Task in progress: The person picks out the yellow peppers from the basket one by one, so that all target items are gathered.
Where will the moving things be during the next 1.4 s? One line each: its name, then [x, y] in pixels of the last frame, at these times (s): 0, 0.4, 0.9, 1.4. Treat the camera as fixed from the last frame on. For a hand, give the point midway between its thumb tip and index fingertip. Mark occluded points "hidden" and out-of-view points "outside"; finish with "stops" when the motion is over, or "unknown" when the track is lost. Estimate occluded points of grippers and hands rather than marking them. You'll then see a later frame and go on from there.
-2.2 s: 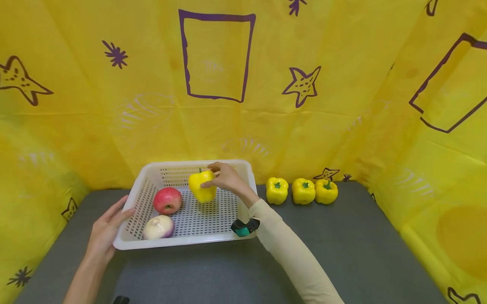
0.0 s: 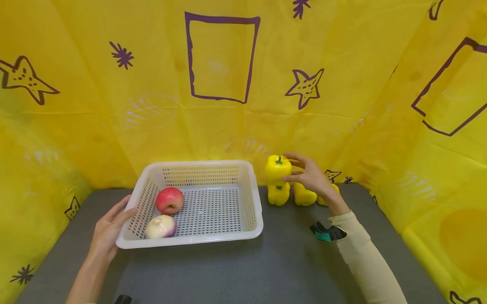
yellow bell pepper: [278, 171] [297, 170] [326, 172] [342, 176]
right hand: [281, 167] [300, 168] [331, 171] [350, 174]

